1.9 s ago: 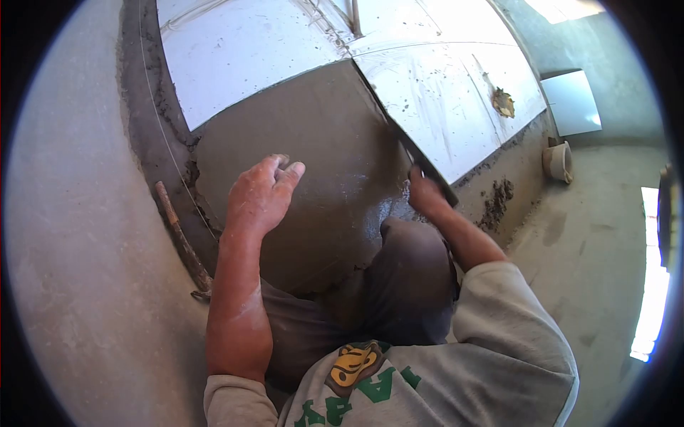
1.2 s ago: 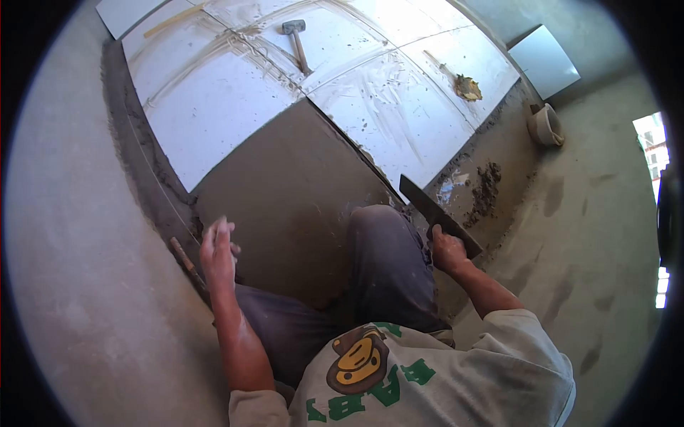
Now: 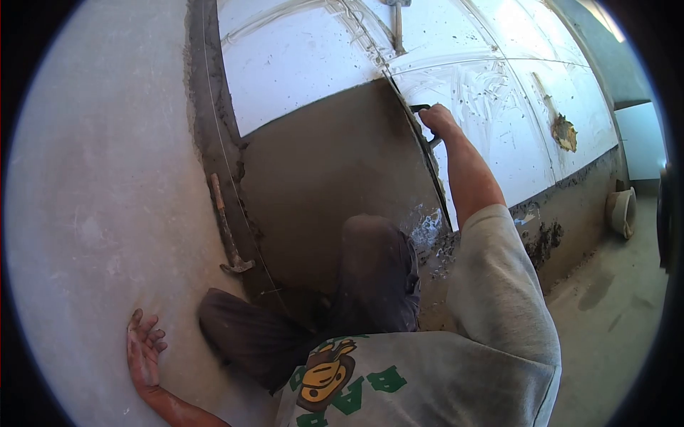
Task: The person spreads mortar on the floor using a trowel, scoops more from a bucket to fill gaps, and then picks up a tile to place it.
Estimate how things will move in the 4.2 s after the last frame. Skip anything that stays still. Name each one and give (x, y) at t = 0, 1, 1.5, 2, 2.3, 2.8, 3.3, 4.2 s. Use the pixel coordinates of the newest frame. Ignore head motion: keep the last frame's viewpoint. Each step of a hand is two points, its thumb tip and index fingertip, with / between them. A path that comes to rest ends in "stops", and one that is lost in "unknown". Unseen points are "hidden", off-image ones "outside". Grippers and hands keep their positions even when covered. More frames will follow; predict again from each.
rectangular steel trowel with black handle: (418, 133) (471, 267) (464, 279) (475, 289) (464, 311) (445, 295) (444, 290) (441, 287)
left hand: (130, 334)/(137, 310) (138, 332)/(144, 312) (141, 331)/(145, 311) (149, 334)/(149, 313) (150, 332)/(149, 312) (146, 334)/(149, 313) (153, 337)/(153, 315) (149, 339)/(151, 317)
right hand: (421, 113)/(428, 123) (480, 268)/(485, 269) (478, 280)/(483, 279) (487, 286)/(492, 286) (478, 314)/(484, 310) (448, 301)/(444, 301) (447, 298)/(444, 297) (444, 293)/(443, 291)

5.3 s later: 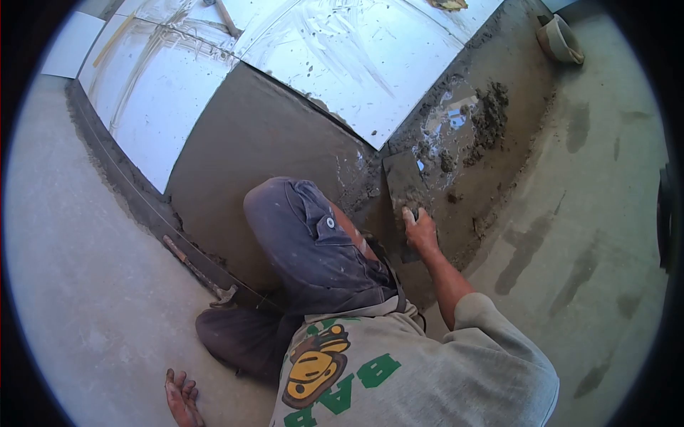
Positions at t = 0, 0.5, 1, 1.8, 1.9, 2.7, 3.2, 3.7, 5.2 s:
rectangular steel trowel with black handle: (408, 203) (408, 209) (413, 209) (416, 213) (421, 215) (400, 229) (400, 229) (400, 229) (438, 222)
left hand: (169, 386)/(171, 372) (169, 381)/(173, 368) (173, 384)/(172, 370) (169, 372)/(176, 364) (168, 370)/(175, 363) (165, 367)/(174, 361) (165, 369)/(173, 361) (164, 371)/(174, 362) (176, 377)/(173, 366)
right hand: (405, 211)/(414, 218) (404, 216)/(414, 223) (409, 217)/(419, 222) (421, 226)/(425, 236) (427, 234)/(437, 238) (384, 158)/(385, 165) (352, 141)/(360, 120) (387, 140)/(396, 129) (453, 229)/(463, 223)

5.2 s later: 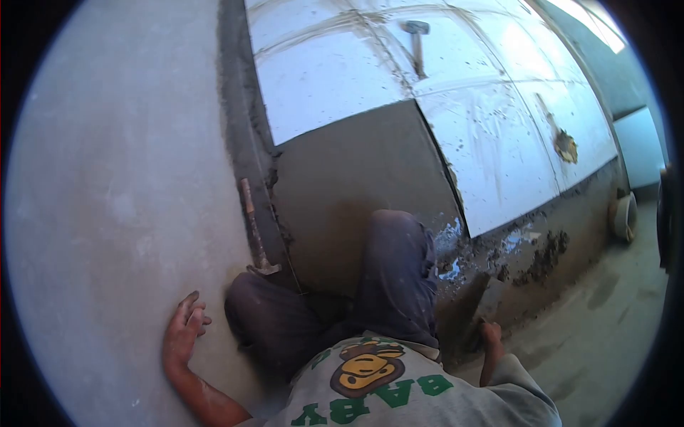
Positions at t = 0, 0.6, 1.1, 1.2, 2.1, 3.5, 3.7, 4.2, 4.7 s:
rectangular steel trowel with black handle: (480, 314) (534, 343) (593, 418) hidden (623, 369) (357, 70) (354, 72) (263, 125) (251, 125)
left hand: (199, 310)/(195, 296) (205, 316)/(214, 324) unknown
right hand: (483, 325)/(489, 326) (526, 347)/(531, 336) (561, 423)/(565, 405) (567, 420)/(569, 407) (598, 340)/(588, 354) (377, 86)/(374, 94) (377, 87)/(374, 94) (268, 122)/(266, 129) (255, 121)/(255, 130)

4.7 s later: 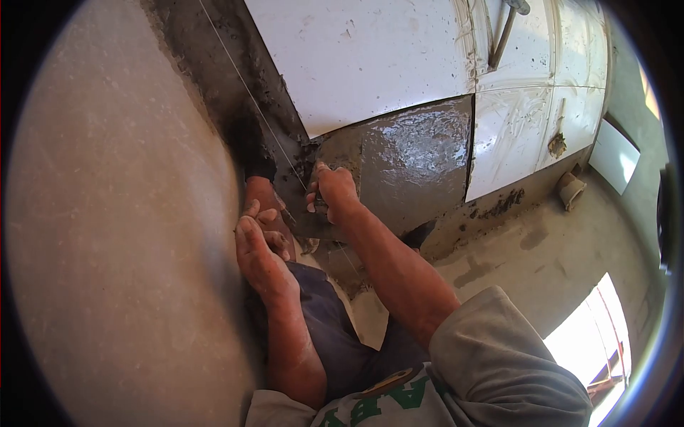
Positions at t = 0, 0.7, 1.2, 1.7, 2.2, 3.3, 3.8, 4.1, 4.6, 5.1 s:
rectangular steel trowel with black handle: (328, 190) (359, 211) (346, 201) (333, 196) (344, 193) (478, 194) (454, 236) (467, 206) (457, 253) (461, 245)
left hand: (242, 216)/(257, 203) (255, 212)/(268, 201) (274, 209)/(288, 200) (277, 207)/(294, 197) (295, 205)/(309, 200) (365, 209)/(361, 210) (369, 208)/(360, 208) (371, 209)/(361, 210) (379, 211)/(366, 208) (379, 210)/(368, 208)
right hand: (317, 164)/(319, 175) (346, 200)/(346, 208) (339, 189)/(339, 199) (317, 187)/(321, 197) (333, 186)/(339, 194) (484, 208)/(484, 206) (466, 248)/(467, 243) (480, 214)/(482, 212) (469, 259)/(469, 257) (464, 256)/(471, 257)

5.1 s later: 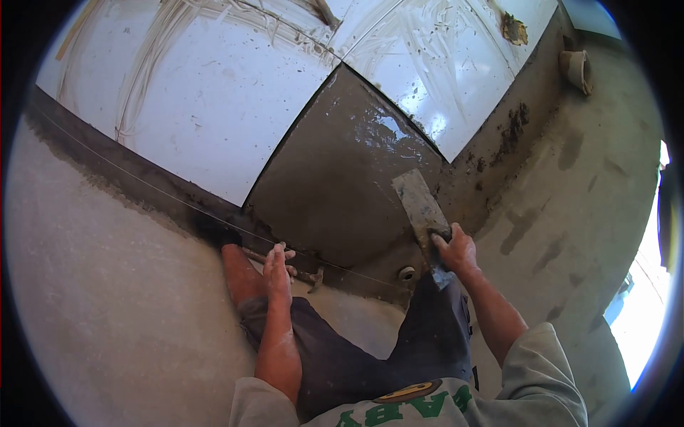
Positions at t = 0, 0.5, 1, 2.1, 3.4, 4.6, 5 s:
rectangular steel trowel with black handle: (426, 226) (411, 223) (424, 214) (360, 117) (342, 141) (307, 179) (293, 198)
left hand: (275, 246)/(284, 244) (252, 248)/(268, 242) (264, 247)/(278, 243) (277, 243)/(288, 241) stops
right hand: (435, 238)/(451, 233) (419, 236)/(433, 228) (431, 235)/(443, 225) (365, 126)/(385, 122) (346, 149)/(367, 146) (316, 189)/(332, 184) (300, 213)/(314, 207)

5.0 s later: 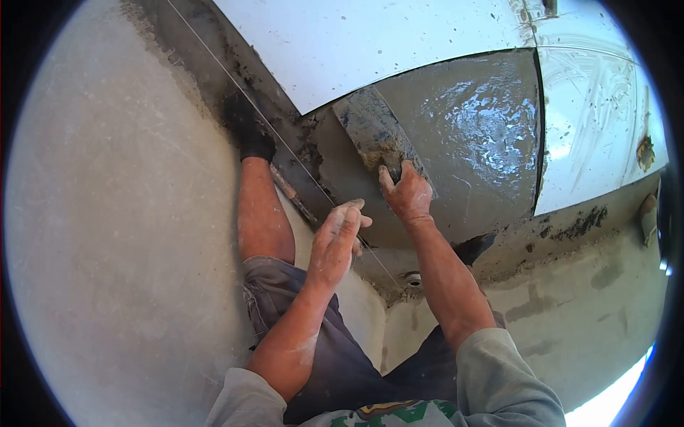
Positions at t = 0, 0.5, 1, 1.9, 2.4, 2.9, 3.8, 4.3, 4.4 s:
rectangular steel trowel with black handle: (383, 147) (355, 178) (446, 208) (540, 141) (521, 259) (548, 299) (503, 322) (488, 304) (493, 307)
left hand: (349, 209)/(360, 204) (349, 208)/(362, 203) (354, 208)/(361, 202) (381, 212)/(373, 210) (409, 224)/(393, 218) (485, 251)/(458, 235) (550, 368)/(537, 353) (465, 356)/(447, 347) (469, 362)/(451, 352)
right hand: (381, 171)/(401, 174) (351, 198)/(364, 191) (441, 238)/(454, 230) (540, 158)/(545, 165) (518, 270)/(519, 272) (536, 308)/(532, 311) (501, 322)/(496, 322) (483, 311)/(485, 306) (489, 314)/(492, 309)

